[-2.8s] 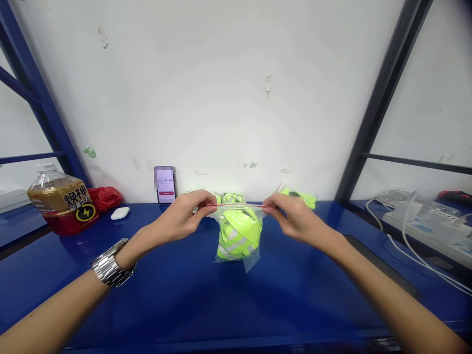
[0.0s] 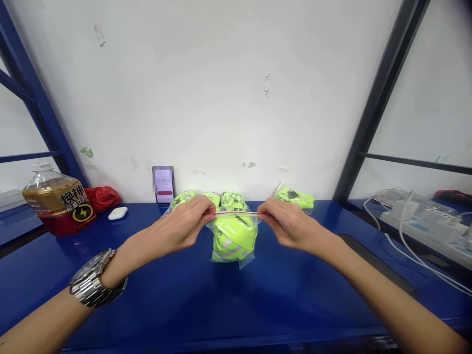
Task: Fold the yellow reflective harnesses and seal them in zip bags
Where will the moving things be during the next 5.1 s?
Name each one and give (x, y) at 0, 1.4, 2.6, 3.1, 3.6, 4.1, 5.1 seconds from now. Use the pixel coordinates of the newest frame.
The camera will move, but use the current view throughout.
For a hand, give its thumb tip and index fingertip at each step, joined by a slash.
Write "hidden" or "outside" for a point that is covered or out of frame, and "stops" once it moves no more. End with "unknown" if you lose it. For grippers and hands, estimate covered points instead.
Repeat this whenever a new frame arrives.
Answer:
left hand: (211, 216)/(209, 219) (219, 219)/(216, 224) (221, 222)/(231, 227) (213, 226)/(227, 229) (202, 216)/(212, 220) (209, 208)/(202, 217) (208, 194)/(204, 207)
right hand: (263, 217)/(261, 221) (260, 220)/(259, 225) (250, 222)/(247, 231) (242, 223)/(241, 230) (251, 214)/(247, 220) (255, 208)/(253, 211) (246, 240)/(239, 219)

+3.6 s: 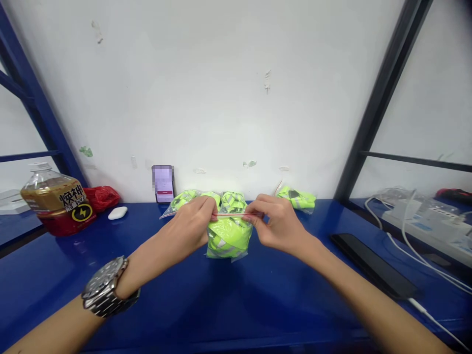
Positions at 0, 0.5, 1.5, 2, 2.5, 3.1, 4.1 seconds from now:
zip bag packed with a yellow harness: (229, 237) (232, 231) (235, 234) (251, 240) (273, 181) (261, 205) (261, 205)
yellow reflective harness with black buckle: (297, 199) (297, 199) (297, 199) (297, 199) (297, 199) (297, 199) (239, 232)
clear zip bag with red seal: (295, 198) (295, 198) (295, 198) (295, 198) (295, 198) (295, 198) (235, 232)
left hand: (202, 216)/(212, 220) (210, 207)/(203, 217) (208, 194)/(204, 206) (237, 209)/(235, 221) (215, 219)/(215, 223) (214, 233)/(212, 237) (214, 227)/(210, 244)
right hand: (252, 214)/(248, 220) (256, 208)/(254, 210) (247, 240)/(240, 219) (257, 223)/(264, 177) (277, 197)/(271, 173) (277, 195)/(273, 182) (249, 240)/(236, 221)

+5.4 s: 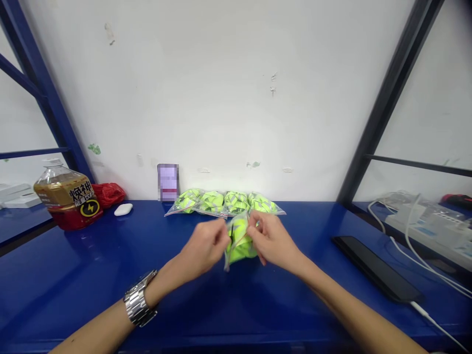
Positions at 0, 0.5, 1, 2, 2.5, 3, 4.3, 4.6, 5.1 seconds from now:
yellow reflective harness with black buckle: (242, 243) (238, 233) (236, 236) (212, 234) (186, 228) (189, 236) (212, 229) (216, 244) (235, 228)
clear zip bag with red seal: (239, 243) (233, 233) (232, 236) (266, 240) (292, 229) (304, 209) stops
left hand: (225, 233)/(215, 245) (213, 228)/(206, 234) (222, 245)/(222, 231) (176, 221)/(175, 230) (163, 229)/(155, 238) (175, 224)/(179, 204) (218, 192)/(216, 165) (195, 193)/(208, 179) (196, 225)/(200, 216)
right hand: (248, 229)/(254, 233) (252, 245)/(249, 221) (248, 248)/(245, 223) (282, 241)/(278, 243) (316, 228)/(307, 226) (307, 196)/(297, 187) (239, 226)/(234, 191) (245, 225)/(237, 215) (279, 201)/(287, 201)

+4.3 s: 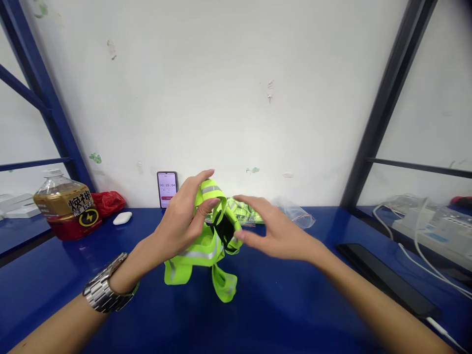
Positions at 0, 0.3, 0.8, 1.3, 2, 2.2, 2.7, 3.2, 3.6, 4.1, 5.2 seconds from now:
yellow reflective harness with black buckle: (209, 239) (214, 255) (234, 237) (242, 243) (249, 234) (247, 231) (239, 238) (241, 231) (243, 226) (237, 224) (240, 236)
left hand: (215, 200)/(213, 173) (192, 202)/(205, 187) (194, 234)/(199, 225) (243, 249)/(236, 232) (223, 200)/(213, 182) (221, 195)/(206, 185) (213, 253)/(205, 248) (193, 221)/(187, 212) (188, 203)/(185, 198) (182, 205)/(181, 196) (188, 194)/(183, 192)
right hand: (237, 236)/(232, 199) (244, 234)/(236, 223) (279, 208)/(287, 208) (265, 210)/(270, 205) (283, 252)/(264, 230) (293, 270)/(291, 259) (301, 200)/(303, 193) (283, 202)/(285, 210) (298, 261)/(298, 255) (286, 221)/(273, 218) (276, 254)/(262, 238)

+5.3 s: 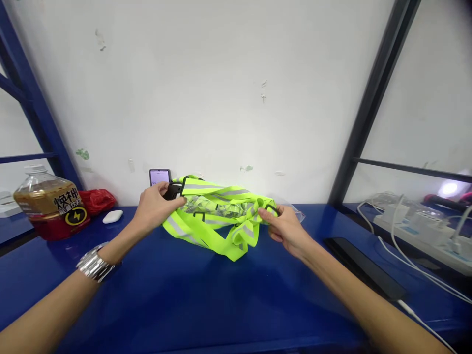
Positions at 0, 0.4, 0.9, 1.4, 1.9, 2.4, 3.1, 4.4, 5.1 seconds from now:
yellow reflective harness with black buckle: (220, 214) (240, 244) (216, 217) (220, 220) (225, 204) (221, 181) (227, 181) (239, 226) (240, 224)
left hand: (185, 200)/(177, 195) (224, 255)/(195, 239) (180, 189)/(168, 188) (182, 188)/(165, 188) unknown
right hand: (258, 212)/(262, 215) (270, 191)/(271, 192) (272, 227)/(270, 219) (283, 239)/(265, 225) (283, 205)/(293, 205) (275, 167)/(272, 171) (261, 176)/(259, 171) (237, 260)/(235, 238) (245, 253)/(241, 233)

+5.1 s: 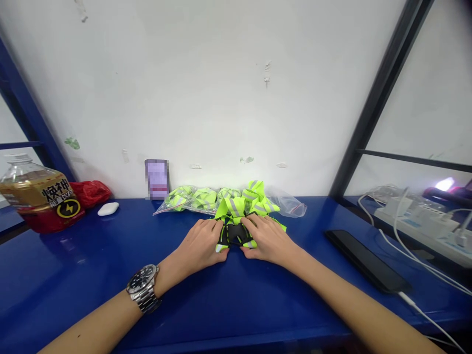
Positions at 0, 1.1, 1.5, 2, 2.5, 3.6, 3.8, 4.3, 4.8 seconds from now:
yellow reflective harness with black buckle: (240, 216) (237, 218) (237, 217) (239, 218) (246, 216) (246, 209) (246, 213) (236, 222) (238, 230)
left hand: (223, 245)/(225, 230) (219, 247)/(222, 222) (218, 245)/(222, 222) (228, 245)/(231, 222) (249, 226)/(250, 222) (239, 201)/(239, 198) (238, 216)/(244, 212) (215, 227)/(219, 224) (234, 244)/(245, 225)
right hand: (246, 246)/(242, 226) (255, 242)/(247, 218) (255, 242)/(247, 218) (249, 247)/(241, 225) (258, 231)/(256, 208) (265, 194)/(253, 193) (260, 200)/(262, 196) (259, 224)/(261, 215) (252, 237)/(247, 239)

